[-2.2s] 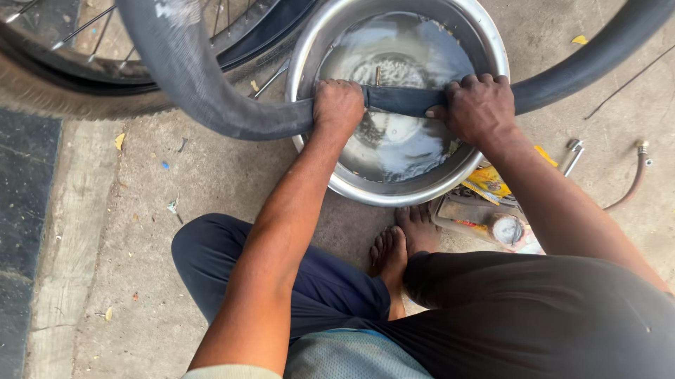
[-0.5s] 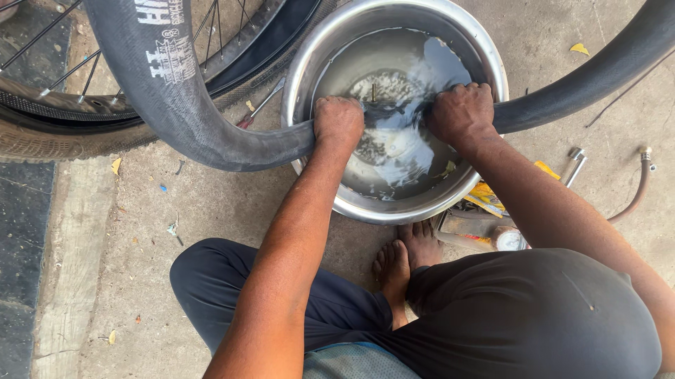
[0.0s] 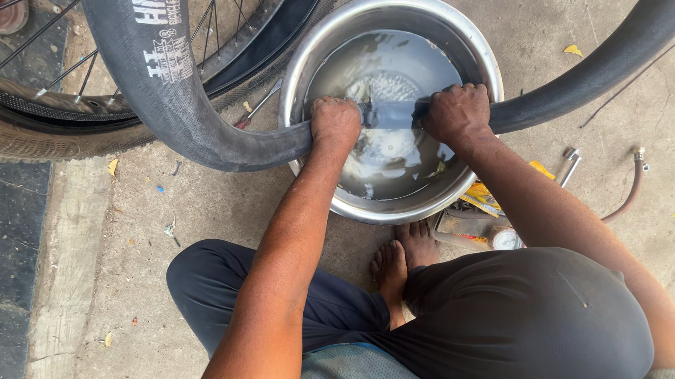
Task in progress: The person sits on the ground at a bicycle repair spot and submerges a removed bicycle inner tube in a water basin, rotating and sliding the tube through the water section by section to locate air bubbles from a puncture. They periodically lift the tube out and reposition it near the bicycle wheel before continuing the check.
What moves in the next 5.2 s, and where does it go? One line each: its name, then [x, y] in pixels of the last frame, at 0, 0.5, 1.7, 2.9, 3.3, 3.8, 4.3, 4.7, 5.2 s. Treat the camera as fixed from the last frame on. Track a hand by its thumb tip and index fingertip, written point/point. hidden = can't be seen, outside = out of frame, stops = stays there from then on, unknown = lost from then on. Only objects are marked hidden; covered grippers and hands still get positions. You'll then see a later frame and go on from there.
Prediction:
black bicycle inner tube: [390, 116] [387, 114] [397, 105] [397, 116] [397, 113] [396, 110] [395, 102] [382, 113] [396, 107]
left hand: [347, 117]/[340, 112] [345, 111]/[340, 106] [343, 140]/[361, 117] [348, 149]/[364, 133] [350, 149]/[366, 132] [352, 146]/[366, 131] [345, 132]/[362, 119] [274, 158]/[305, 137] [341, 136]/[360, 119]
right hand: [424, 118]/[446, 115] [420, 115]/[439, 108] [438, 112]/[455, 87] [437, 104]/[446, 96] [439, 103]/[448, 95] [434, 104]/[449, 93] [431, 111]/[443, 89] [459, 93]/[469, 51] [443, 104]/[454, 69]

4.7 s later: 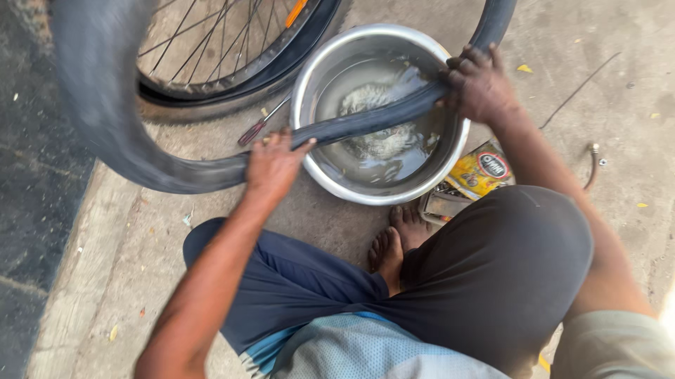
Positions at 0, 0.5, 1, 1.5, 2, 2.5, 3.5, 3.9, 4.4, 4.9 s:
black bicycle inner tube: [374, 119] [386, 119] [380, 122] [382, 122] [380, 123] [380, 125] [375, 127] [378, 118] [326, 157] [373, 125]
left hand: [285, 159]/[311, 142] [341, 145]/[357, 131] [341, 153]/[350, 144] [339, 156]/[353, 139] [338, 157]/[354, 139] [336, 157]/[351, 141] [335, 154]/[352, 138] [336, 142]/[346, 133] [259, 194]/[289, 173] [338, 160]/[350, 146]
right hand: [435, 103]/[439, 70] [424, 115]/[430, 87] [411, 106]/[422, 95] [407, 112]/[421, 95] [409, 116]/[424, 100] [406, 114]/[422, 98] [402, 113]/[419, 98] [405, 114]/[414, 91] [368, 147]/[359, 121] [401, 103]/[392, 77]

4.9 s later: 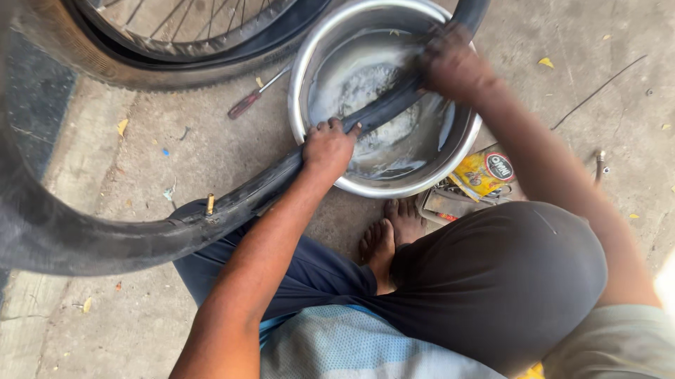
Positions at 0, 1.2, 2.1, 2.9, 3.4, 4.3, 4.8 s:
black bicycle inner tube: [385, 105] [385, 108] [384, 113] [384, 107] [387, 103] [327, 69] [288, 45]
left hand: [343, 141]/[357, 126] [349, 149]/[358, 136] [350, 151]/[358, 134] [349, 149]/[357, 134] [356, 137]/[356, 134] [270, 124]/[261, 84] [199, 70]/[201, 50]
right hand: [418, 84]/[412, 53] [421, 81]/[426, 68] [420, 82]/[426, 67] [419, 79]/[426, 70] [418, 83]/[420, 64] [394, 47]/[396, 8] outside

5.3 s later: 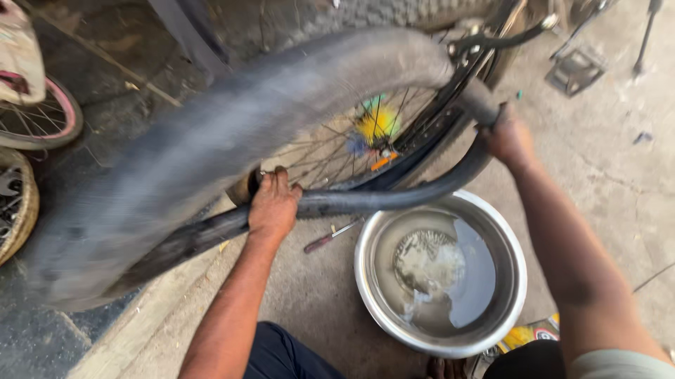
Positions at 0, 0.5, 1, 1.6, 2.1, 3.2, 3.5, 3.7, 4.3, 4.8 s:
black bicycle inner tube: [385, 199] [382, 206] [394, 216] [386, 219] [389, 206] [413, 222] [390, 222] [396, 219] [372, 213] [379, 216]
left hand: [289, 201]/[293, 188] [289, 207]/[296, 193] [297, 192]/[296, 184] [298, 197]/[300, 190] [298, 206]/[305, 190] [304, 193]/[301, 186] [299, 202]/[301, 190] [301, 199]/[302, 188] [297, 201]/[303, 186] [295, 199]/[299, 188]
right hand: [475, 125]/[501, 103] [431, 83]/[450, 57] [466, 112]/[500, 79] [400, 108]/[434, 40] [459, 88]/[467, 75] [482, 111]/[519, 61] [461, 193]/[464, 167] [458, 285]/[450, 272] [346, 85]/[427, 34] [434, 128]/[464, 71]

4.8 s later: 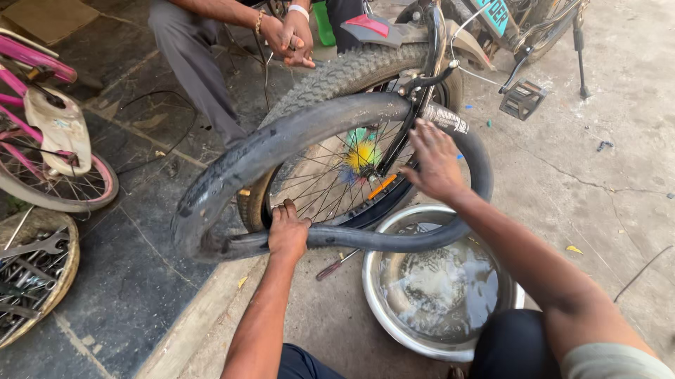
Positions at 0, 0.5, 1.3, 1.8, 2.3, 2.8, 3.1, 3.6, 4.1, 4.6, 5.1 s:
black bicycle inner tube: [374, 241] [394, 247] [395, 272] [474, 292] [483, 293] [480, 293] [452, 290] [444, 290] [445, 289] stops
left hand: [299, 233]/[302, 223] [295, 240]/[301, 228] [307, 235]/[305, 235] [389, 291]/[400, 274] [407, 287]/[403, 271] [407, 287]/[403, 272] [407, 287]/[404, 270] [411, 288]/[408, 271] [408, 292]/[408, 270] [409, 288]/[409, 269] [405, 286]/[409, 267]
right hand: [406, 158]/[420, 112] [421, 125]/[429, 93] [470, 288]/[475, 261] [566, 311]/[574, 291] [568, 313]/[565, 288] [542, 315]/[557, 290] [480, 299]/[494, 285] [481, 290]/[491, 290] [482, 291]/[492, 287] [471, 291]/[493, 291] [470, 293]/[493, 293]

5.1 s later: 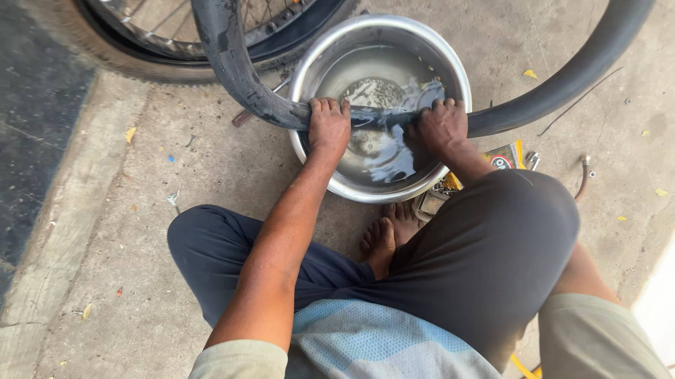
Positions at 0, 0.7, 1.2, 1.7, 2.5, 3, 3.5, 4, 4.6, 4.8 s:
left hand: [338, 123]/[344, 99] [305, 138]/[329, 123] [345, 124]/[339, 120] [339, 128]/[347, 122] [339, 129]/[347, 122] [332, 135]/[348, 123] [333, 131]/[351, 119] [341, 122]/[344, 117] [307, 146]/[314, 130] [341, 135]/[358, 126]
right hand: [409, 127]/[432, 125] [431, 122]/[455, 89] [416, 124]/[439, 104] [415, 113]/[433, 106] [412, 114]/[432, 105] [411, 116]/[432, 108] [411, 118]/[433, 106] [414, 124]/[435, 103] [431, 114]/[454, 72] [425, 114]/[453, 71]

